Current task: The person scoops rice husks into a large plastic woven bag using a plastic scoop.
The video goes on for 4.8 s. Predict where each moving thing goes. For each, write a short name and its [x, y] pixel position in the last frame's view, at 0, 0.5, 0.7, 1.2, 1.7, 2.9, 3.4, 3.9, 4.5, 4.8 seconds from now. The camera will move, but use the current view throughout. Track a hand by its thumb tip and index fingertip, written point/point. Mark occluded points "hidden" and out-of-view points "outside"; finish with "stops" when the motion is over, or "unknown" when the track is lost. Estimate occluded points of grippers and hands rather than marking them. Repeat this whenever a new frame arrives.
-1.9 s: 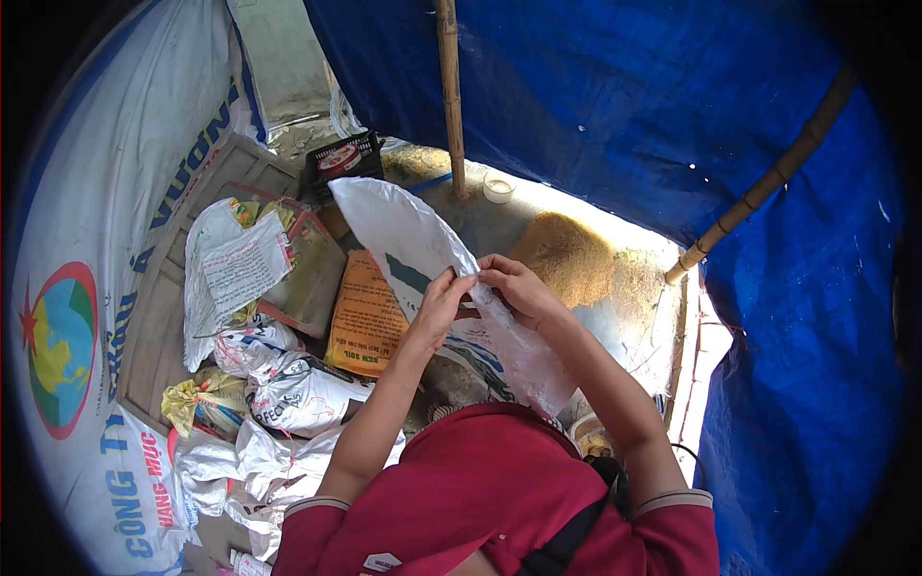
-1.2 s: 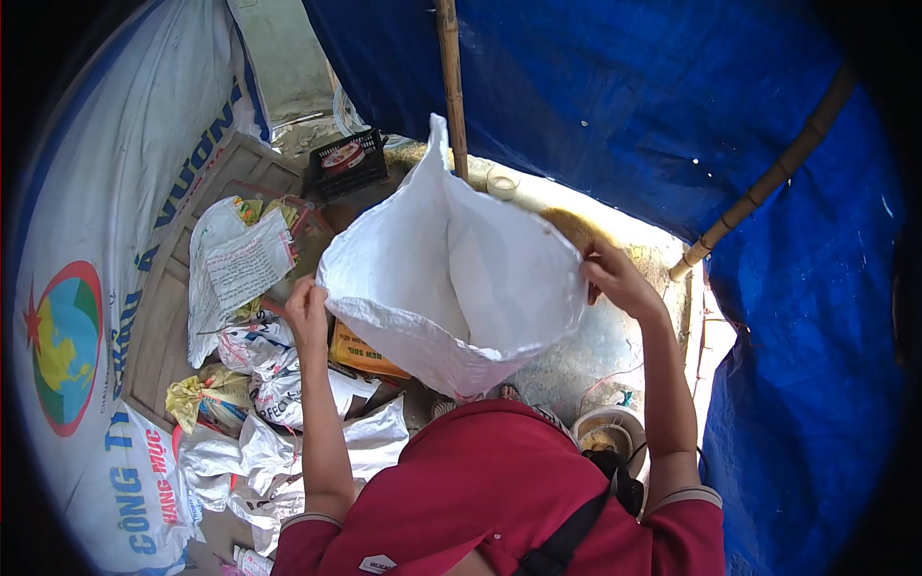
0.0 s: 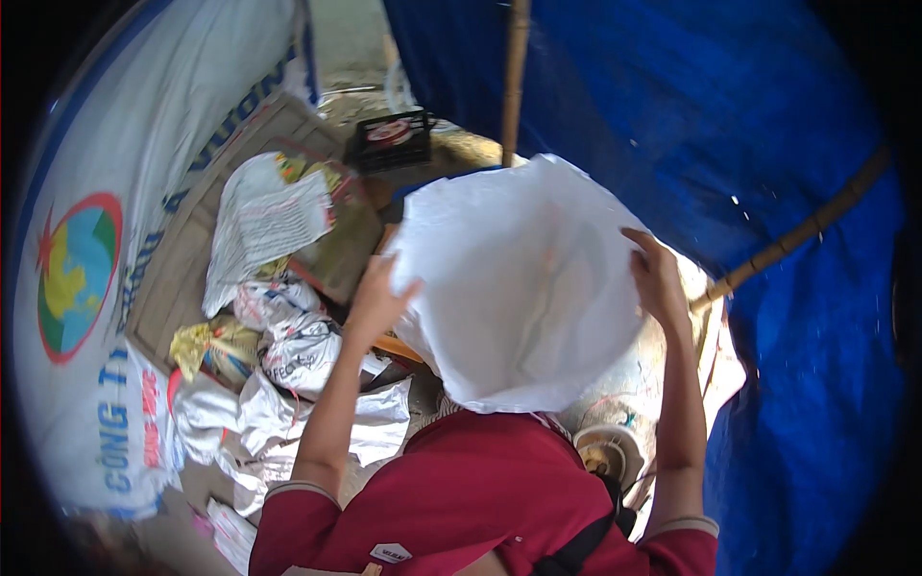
white printed woven plastic bag: [516, 285] [506, 316] [464, 328] [470, 317] [496, 306] [497, 322] [454, 277] [470, 286] [490, 295] [474, 289]
left hand: [402, 281]/[398, 254] [411, 300]/[392, 246] [458, 283]/[450, 216] [453, 236]/[462, 241] [421, 160]/[441, 164] [556, 218]/[551, 210] [457, 152]/[453, 151] [473, 141]/[465, 141] [430, 189]/[430, 190] [423, 189]/[420, 209]
right hand: [640, 254]/[629, 230] [604, 256]/[595, 238] [536, 275]/[521, 254] [620, 286]/[603, 262] [618, 305]/[608, 297] [519, 298]/[522, 282] [660, 280]/[657, 280] [569, 266]/[570, 209] [637, 266]/[611, 270] [630, 263]/[624, 269]

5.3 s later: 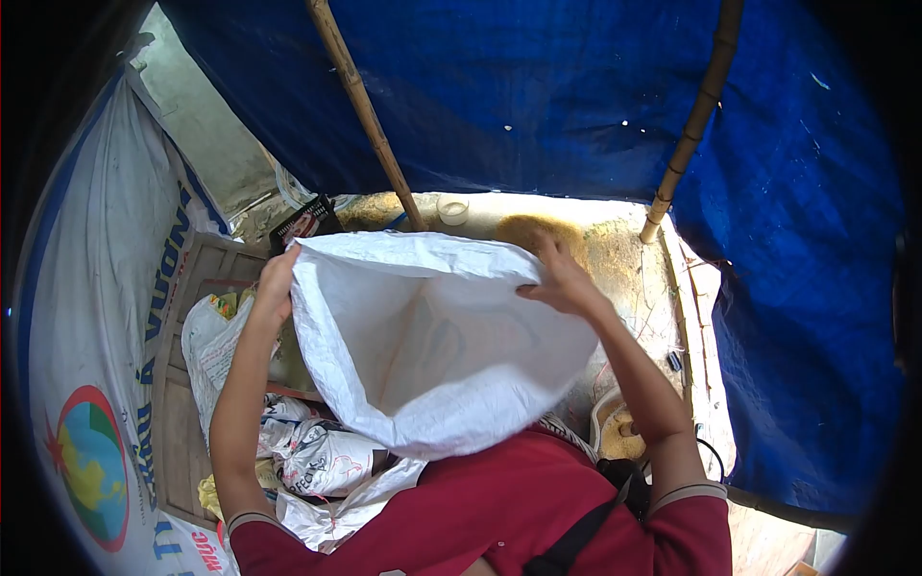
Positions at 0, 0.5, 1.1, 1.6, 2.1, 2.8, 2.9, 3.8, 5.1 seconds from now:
white printed woven plastic bag: [432, 338] [385, 335] [452, 362] [438, 349] [451, 376] [463, 383] [452, 389] [412, 362] [438, 352]
left hand: [297, 244]/[312, 252] [441, 308]/[460, 266] [426, 240]/[408, 246] [407, 275]/[400, 263] [412, 333]/[410, 322] [426, 360]/[416, 325] [456, 352]/[448, 324] [364, 282]/[365, 277] [396, 252]/[397, 255]
right hand: [521, 278]/[542, 222] [477, 290]/[458, 294] [408, 380]/[414, 363] [498, 238]/[513, 216] [498, 271]/[504, 252] [500, 284]/[503, 297] [485, 291]/[492, 304] [538, 320]/[534, 319] [543, 307]/[566, 326]

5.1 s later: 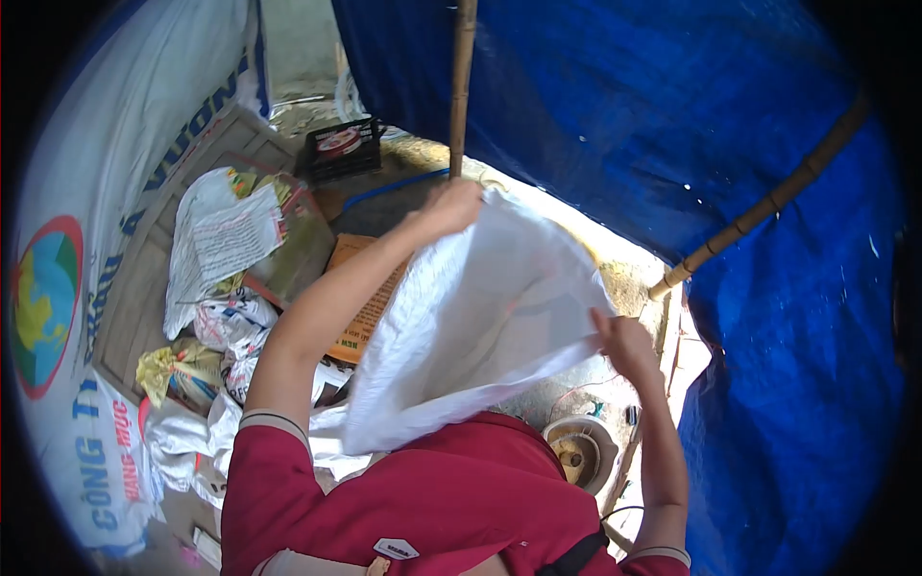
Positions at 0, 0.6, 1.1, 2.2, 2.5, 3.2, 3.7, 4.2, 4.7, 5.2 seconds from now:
white printed woven plastic bag: [475, 317] [459, 325] [456, 333] [450, 296] [446, 303] [456, 326] [473, 333] [513, 290] [530, 202] [490, 159]
left hand: [474, 202]/[471, 206] [456, 235]/[460, 204] [504, 239]/[504, 233] [362, 307]/[354, 281] [363, 274]/[360, 273] [382, 296]/[383, 260] [403, 316]/[435, 293] [444, 254]/[464, 228] [450, 171]/[455, 130] [428, 123]/[434, 94]
right hand: [594, 317]/[602, 342] [565, 278]/[560, 257] [539, 270]/[566, 216] [562, 288]/[550, 280] [552, 296]/[550, 300] [506, 335]/[510, 325] [523, 342]/[524, 339] [570, 321]/[568, 317] [582, 254]/[593, 236] [551, 229]/[550, 219]

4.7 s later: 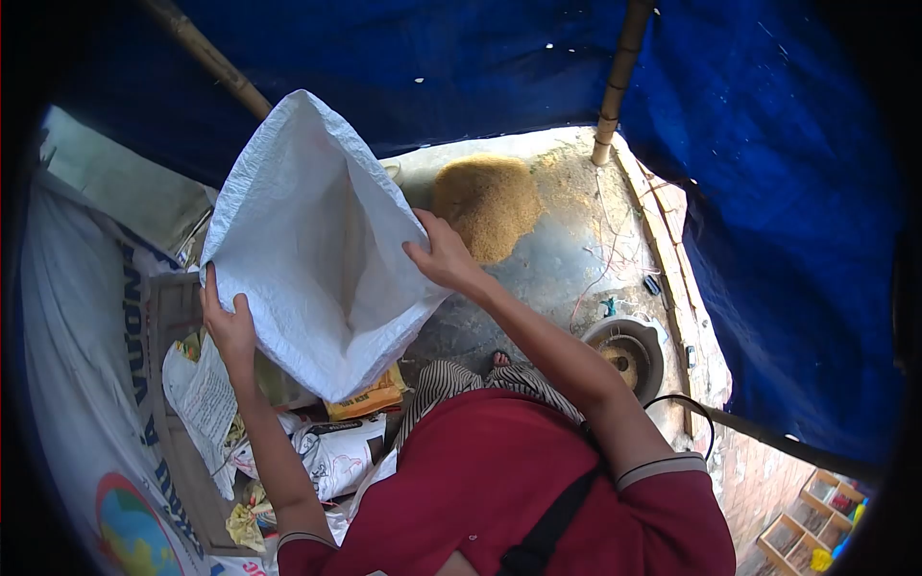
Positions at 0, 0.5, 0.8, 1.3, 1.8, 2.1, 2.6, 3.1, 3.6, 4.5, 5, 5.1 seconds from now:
white printed woven plastic bag: [320, 248] [286, 220] [241, 203] [278, 191] [325, 209] [325, 196] [350, 194] [369, 186] [384, 270] stops
left hand: [233, 297]/[210, 263] [216, 248]/[202, 219] [178, 220]/[171, 196] [265, 195]/[258, 177] [312, 208]/[301, 192] [305, 196]/[286, 183] [320, 197]/[299, 181] [371, 178]/[361, 163] [315, 288]/[328, 297] [326, 229]/[328, 233] [393, 255]/[396, 256] [410, 263]/[412, 263]
right hand: [412, 245]/[415, 213] [394, 223]/[389, 212] [335, 196]/[333, 192] [353, 207]/[359, 209] [383, 192]/[388, 195] [400, 184]/[404, 186] [436, 171]/[433, 175] [467, 157]/[463, 161] [410, 144]/[411, 147] [415, 187]/[417, 190] [480, 254]/[481, 253] [499, 272]/[501, 272]

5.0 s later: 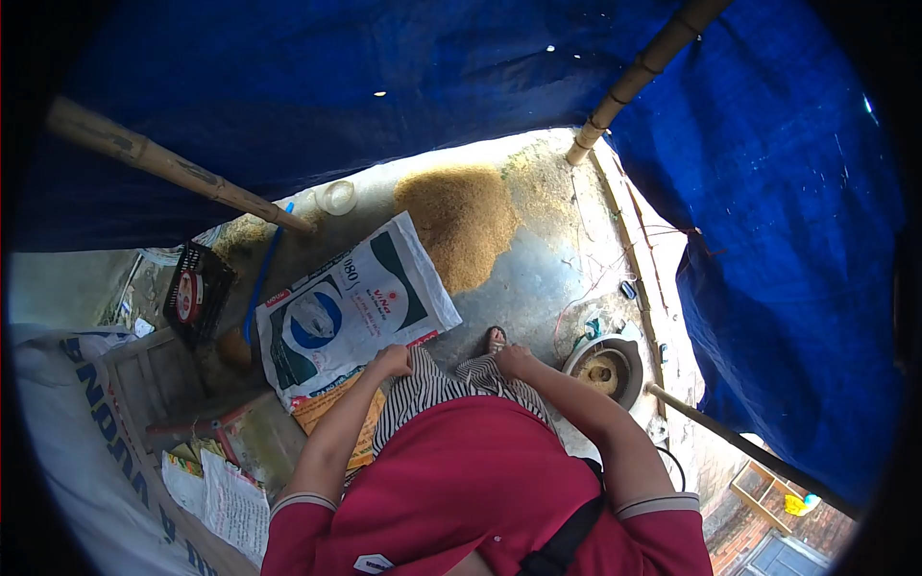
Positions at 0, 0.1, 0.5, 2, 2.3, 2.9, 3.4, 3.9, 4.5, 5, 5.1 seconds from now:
white printed woven plastic bag: [353, 310] [353, 310] [353, 310] [353, 310] [353, 310] [353, 310] [353, 310] [361, 304] [362, 308] [367, 307] [373, 305]
left hand: [404, 371]/[405, 367] [424, 376]/[424, 371] [475, 418]/[474, 418] outside outside [495, 544]/[506, 544] [438, 277]/[435, 269] [424, 283]/[416, 275] [414, 278]/[412, 274] [404, 277]/[401, 272] [406, 279]/[405, 271]
right hand: [506, 366]/[503, 359] [525, 378]/[524, 373] [556, 386]/[548, 380] [617, 519]/[611, 508] [618, 533]/[616, 525] [575, 466]/[559, 465] [465, 273]/[460, 268] [459, 279]/[457, 272] [419, 280]/[420, 267] [407, 286]/[409, 273] [410, 283]/[411, 269]

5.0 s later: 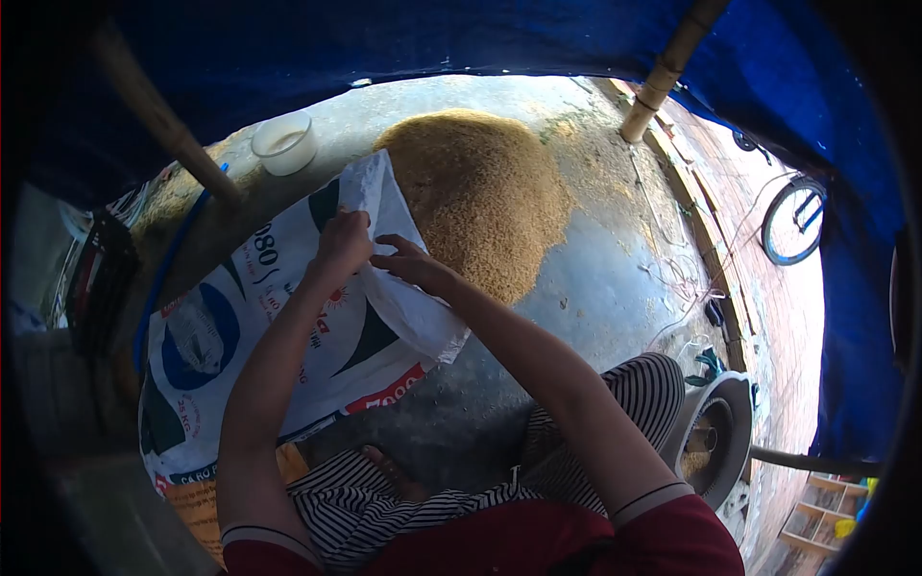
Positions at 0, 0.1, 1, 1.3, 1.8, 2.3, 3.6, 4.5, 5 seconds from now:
translucent white plastic scoop tub: [284, 144] [284, 144] [284, 144] [284, 141] [331, 146] [438, 138] [567, 169] [563, 196] [571, 225]
left hand: [364, 237]/[361, 228] [369, 238]/[368, 220] [302, 155]/[295, 135] [297, 160]/[290, 131] [326, 151]/[321, 150] [422, 168]/[422, 158] [411, 281]/[411, 259] [350, 221]/[347, 189] [350, 220]/[346, 187]
right hand: [371, 262]/[379, 241] [378, 251]/[385, 232] [438, 262]/[430, 241] [438, 260]/[430, 238] [438, 257]/[435, 239] [447, 247]/[444, 238] [569, 186]/[612, 157] [564, 196]/[602, 175] [590, 222]/[581, 229]

